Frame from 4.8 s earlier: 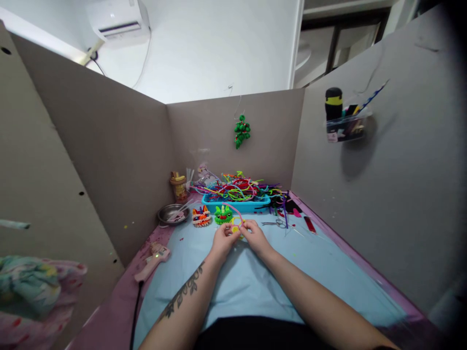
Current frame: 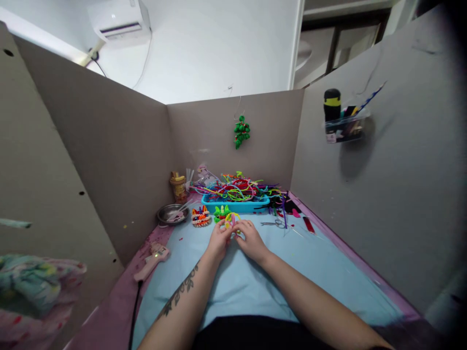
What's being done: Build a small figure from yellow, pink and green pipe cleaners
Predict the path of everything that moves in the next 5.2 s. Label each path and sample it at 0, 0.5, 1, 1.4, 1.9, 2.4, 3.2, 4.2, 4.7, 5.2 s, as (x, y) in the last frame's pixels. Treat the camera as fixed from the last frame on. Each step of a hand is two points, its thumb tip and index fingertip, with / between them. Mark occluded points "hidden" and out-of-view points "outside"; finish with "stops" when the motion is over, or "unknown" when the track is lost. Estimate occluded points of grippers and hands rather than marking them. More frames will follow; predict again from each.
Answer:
right hand: (238, 236)/(232, 233) (235, 235)/(231, 240) (244, 230)/(237, 227) (239, 227)/(237, 226) (241, 229)/(237, 230) (238, 230)/(237, 226) (242, 229)/(240, 232) (237, 230)/(236, 221) (241, 225)/(241, 229) (240, 226)/(240, 225)

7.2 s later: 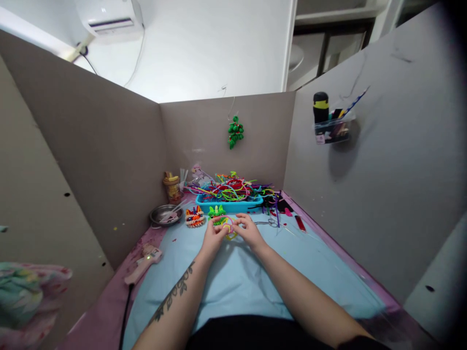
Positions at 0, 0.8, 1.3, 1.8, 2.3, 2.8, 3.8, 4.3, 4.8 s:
left hand: (230, 226)/(222, 219) (229, 226)/(222, 219) (234, 230)/(231, 219) (232, 228)/(231, 223) stops
right hand: (232, 226)/(233, 227) (233, 223)/(234, 228) (235, 221)/(234, 226) (235, 220)/(234, 224) (234, 221)/(234, 228) (234, 222)/(234, 228) (242, 221)/(238, 223) (245, 218)/(241, 218) (240, 220)/(238, 220)

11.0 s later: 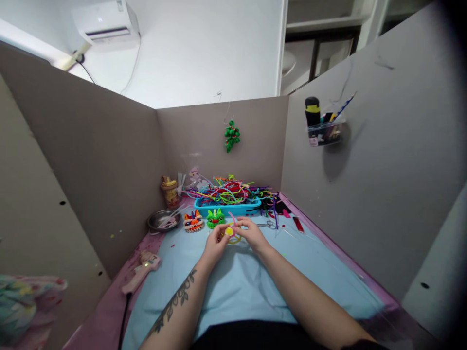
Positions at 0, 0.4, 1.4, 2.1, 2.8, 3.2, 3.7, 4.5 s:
left hand: (232, 235)/(230, 228) (228, 232)/(223, 220) (228, 231)/(220, 222) (232, 234)/(229, 227) stops

